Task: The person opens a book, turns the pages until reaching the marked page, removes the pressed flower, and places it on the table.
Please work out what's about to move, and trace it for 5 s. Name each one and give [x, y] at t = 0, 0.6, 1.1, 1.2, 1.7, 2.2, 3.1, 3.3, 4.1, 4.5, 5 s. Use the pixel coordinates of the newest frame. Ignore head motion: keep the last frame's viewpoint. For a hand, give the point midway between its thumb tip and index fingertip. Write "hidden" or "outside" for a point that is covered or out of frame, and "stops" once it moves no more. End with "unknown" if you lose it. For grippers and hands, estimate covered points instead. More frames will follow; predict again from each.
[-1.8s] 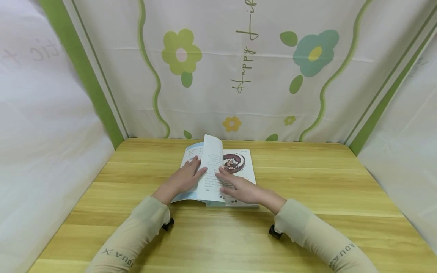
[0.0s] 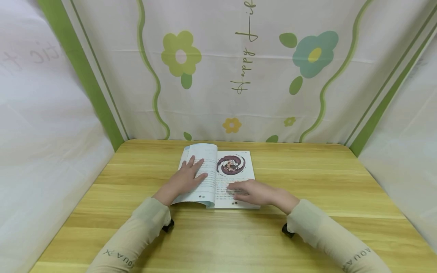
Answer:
left hand: [204, 167] [204, 168] [206, 168] [209, 169] [213, 178] [211, 178] [212, 178] [211, 174] [214, 165] [218, 174] [217, 175]
right hand: [230, 195] [242, 205] [246, 204] [246, 204] [248, 202] [248, 192] [240, 168] [233, 172] [216, 181] [216, 183] [225, 190]

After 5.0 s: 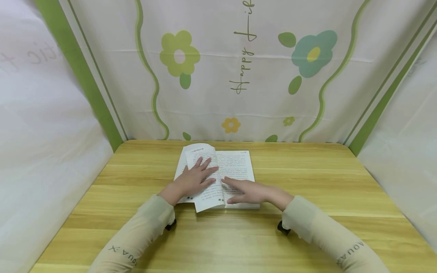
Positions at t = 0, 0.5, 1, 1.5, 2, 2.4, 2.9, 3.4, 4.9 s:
left hand: [216, 175] [211, 174] [208, 175] stops
right hand: [224, 190] [239, 200] [243, 199] [246, 200] [251, 200] [250, 192] [248, 182] [245, 168] [217, 190]

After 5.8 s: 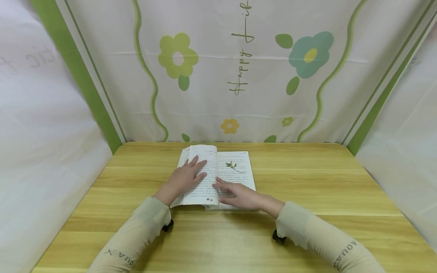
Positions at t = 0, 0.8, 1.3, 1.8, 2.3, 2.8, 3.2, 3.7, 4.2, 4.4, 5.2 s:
pressed flower sprig: [233, 167] [233, 167] [233, 167] [233, 167] [232, 167] [233, 167] [233, 167] [234, 166] [238, 166] [240, 165] [259, 160]
left hand: [206, 168] [204, 168] [203, 168] [206, 171] [209, 177] [209, 181] stops
right hand: [214, 194] [227, 182] [238, 173] [240, 172] [241, 174] [241, 175] [241, 175] [242, 174] [246, 175] [248, 175] [267, 169]

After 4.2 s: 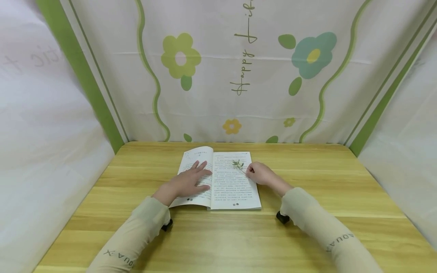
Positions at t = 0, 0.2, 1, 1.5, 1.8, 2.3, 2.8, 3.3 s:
pressed flower sprig: [240, 166] [242, 166] [261, 160] [272, 165] [275, 166] stops
right hand: [248, 176] [250, 175] [269, 169] [279, 174] [284, 176] [287, 178] [287, 178] [281, 171]

